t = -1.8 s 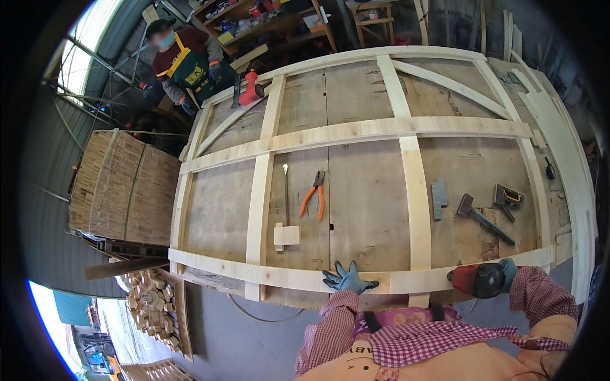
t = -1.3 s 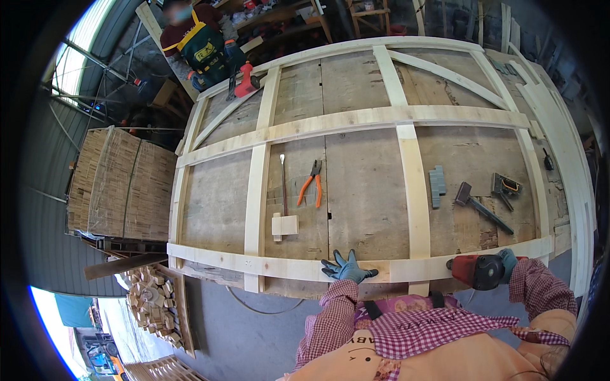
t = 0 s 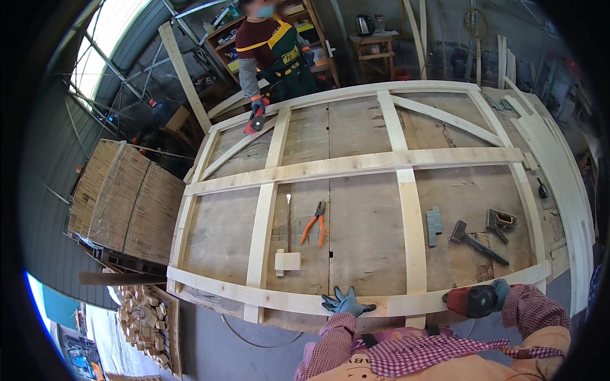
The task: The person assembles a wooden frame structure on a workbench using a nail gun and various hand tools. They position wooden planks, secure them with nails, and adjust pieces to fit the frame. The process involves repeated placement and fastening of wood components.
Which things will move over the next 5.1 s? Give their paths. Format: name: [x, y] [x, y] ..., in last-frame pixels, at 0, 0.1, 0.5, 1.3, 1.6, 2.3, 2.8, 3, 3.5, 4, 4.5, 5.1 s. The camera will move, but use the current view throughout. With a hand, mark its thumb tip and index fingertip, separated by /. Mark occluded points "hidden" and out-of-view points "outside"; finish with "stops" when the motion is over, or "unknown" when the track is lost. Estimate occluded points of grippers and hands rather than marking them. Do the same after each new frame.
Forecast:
red pneumatic nail gun: [469, 301] [468, 300] [469, 302] [470, 303] [470, 302] [475, 277] [480, 288] [483, 310] [467, 329] [452, 341] stops
right hand: [467, 318]/[463, 303] [470, 317]/[467, 303] [468, 315]/[465, 301] [462, 313]/[460, 298] [468, 314]/[466, 300] [479, 288]/[472, 281] [491, 292]/[484, 285] [494, 321]/[488, 308] [463, 348]/[464, 333] [444, 363]/[456, 342] stops

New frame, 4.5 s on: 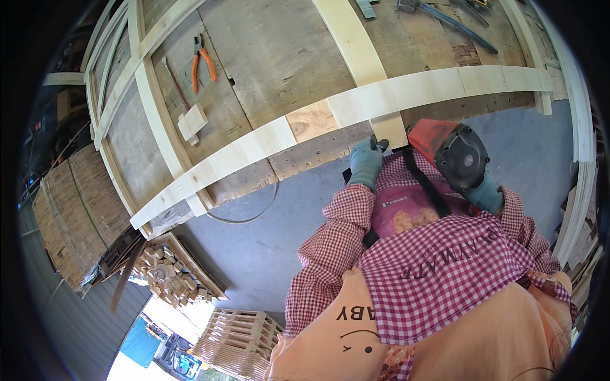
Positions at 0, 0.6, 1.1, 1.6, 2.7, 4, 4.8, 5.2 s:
red pneumatic nail gun: [451, 154] [450, 155] [450, 153] [450, 152] [446, 156] [451, 115] [442, 110] [448, 120]
left hand: [383, 143]/[377, 143] [384, 143]/[376, 145] [384, 144]/[377, 143] [382, 145]/[376, 143] [383, 144]/[377, 142] [381, 145]/[377, 142] [382, 144]/[378, 142] [363, 137]/[357, 130]
right hand: [447, 188]/[456, 153] [448, 187]/[452, 154] [449, 186]/[453, 152] [449, 184]/[454, 150] [448, 188]/[450, 154] [451, 145]/[445, 123] [444, 142]/[433, 120] [451, 143]/[438, 126]

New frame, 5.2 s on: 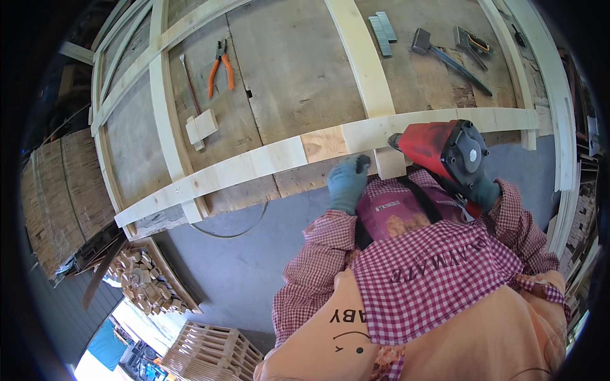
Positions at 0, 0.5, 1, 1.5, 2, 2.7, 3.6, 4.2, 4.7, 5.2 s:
red pneumatic nail gun: [443, 155] [442, 127] outside outside outside outside [526, 176] [566, 125] [538, 94] [533, 95]
left hand: [364, 165]/[359, 158] [323, 120]/[318, 131] [324, 126]/[319, 135] [324, 128]/[320, 135] [325, 128]/[320, 134] [324, 129]/[320, 135] [313, 117]/[306, 128] [459, 138]/[448, 115] [466, 132]/[448, 114] [469, 131]/[447, 116]
right hand: [444, 175]/[435, 160] [447, 161]/[431, 137] outside outside outside outside [511, 189]/[509, 181] [560, 139]/[560, 130] [526, 104]/[530, 91] [521, 108]/[525, 95]

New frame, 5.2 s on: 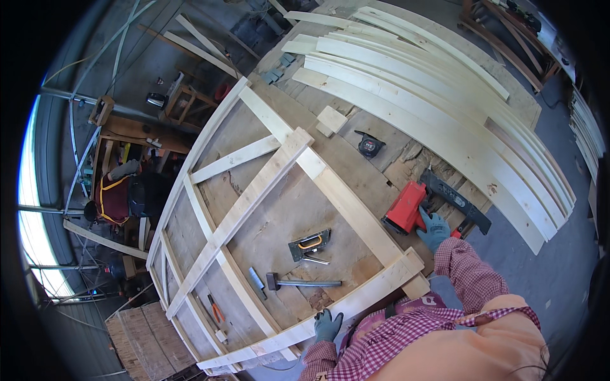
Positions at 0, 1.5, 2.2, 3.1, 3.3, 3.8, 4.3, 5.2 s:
short pale wooden plank: [444, 45] [434, 38] [428, 34] [239, 147] [229, 159] [227, 159] [242, 153] [241, 154]
right hand: [418, 233]/[421, 207] [487, 92]/[500, 83] [498, 85]/[510, 67] [331, 131]/[324, 102] [296, 146]/[292, 119] [278, 152]/[279, 127] [285, 111]/[289, 105] [286, 139]/[293, 119]

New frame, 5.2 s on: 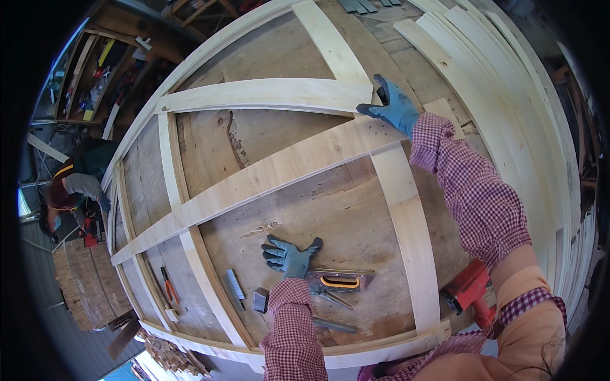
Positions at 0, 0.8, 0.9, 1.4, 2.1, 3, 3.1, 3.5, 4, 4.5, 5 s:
red pneumatic nail gun: [471, 290] [471, 290] [471, 290] [471, 290] [471, 290] [480, 282] [480, 282] [509, 277] [448, 82] [410, 80] [405, 88]
short pale wooden plank: [265, 94] [264, 93] [264, 93] [250, 98] stops
right hand: [360, 108]/[375, 80] [358, 109]/[380, 80] [357, 111]/[377, 81] [461, 156]/[474, 125] [466, 313]/[488, 295] [469, 290]/[491, 271] [470, 290]/[492, 271] [501, 289]/[502, 273] [456, 95]/[460, 109] [410, 88]/[412, 96] [408, 97]/[410, 105]

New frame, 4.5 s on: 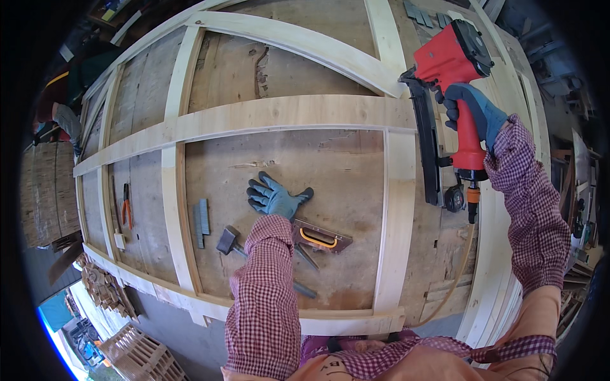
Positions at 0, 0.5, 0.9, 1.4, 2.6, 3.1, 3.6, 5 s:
red pneumatic nail gun: [450, 88] [444, 91] [449, 100] [476, 243] [459, 286] [452, 244] [485, 241] [484, 245]
right hand: [446, 93]/[444, 100] [442, 99]/[439, 106] [444, 108]/[444, 116] [471, 262]/[468, 272] [438, 277]/[444, 270] [448, 238]/[452, 226] [474, 235]/[476, 225] [476, 242]/[479, 237]

